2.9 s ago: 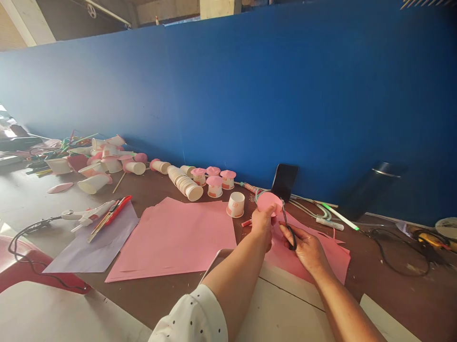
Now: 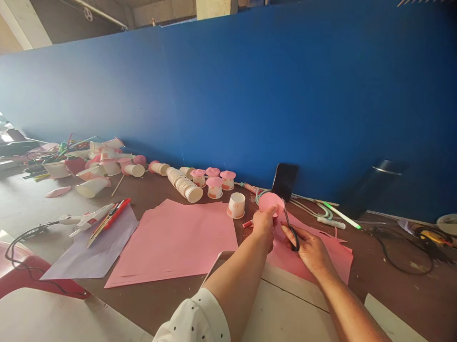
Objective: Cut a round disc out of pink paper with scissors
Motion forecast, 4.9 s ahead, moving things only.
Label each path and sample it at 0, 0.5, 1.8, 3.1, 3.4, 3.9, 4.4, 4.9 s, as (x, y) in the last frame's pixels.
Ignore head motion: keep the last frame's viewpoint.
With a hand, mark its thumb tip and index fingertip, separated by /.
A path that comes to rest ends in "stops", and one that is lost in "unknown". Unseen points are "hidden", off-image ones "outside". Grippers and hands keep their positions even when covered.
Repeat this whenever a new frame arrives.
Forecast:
left hand: (276, 205)/(272, 211) (276, 204)/(271, 209) (276, 203)/(272, 208) (279, 205)/(275, 210) (279, 204)/(274, 210) (280, 204)/(274, 208) (289, 208)/(278, 210) (287, 211)/(276, 212)
right hand: (281, 226)/(284, 240) (282, 225)/(282, 237) (281, 227)/(279, 227) (283, 226)/(284, 237) (282, 226)/(285, 237) (284, 225)/(285, 234) (291, 223)/(286, 224) (290, 224)/(285, 225)

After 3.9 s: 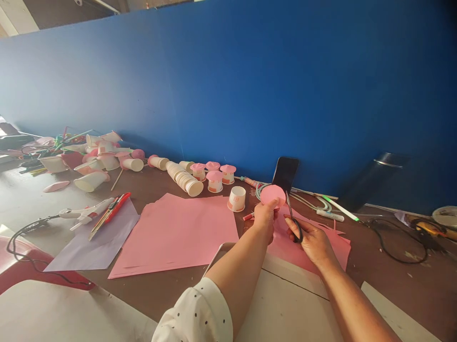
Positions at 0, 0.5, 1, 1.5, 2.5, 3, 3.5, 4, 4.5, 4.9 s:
left hand: (280, 197)/(274, 201) (289, 201)/(279, 204) (287, 204)/(276, 205) (283, 201)/(275, 202) (285, 204)/(277, 203) (282, 200)/(273, 200) stops
right hand: (285, 218)/(285, 227) (291, 215)/(286, 217) stops

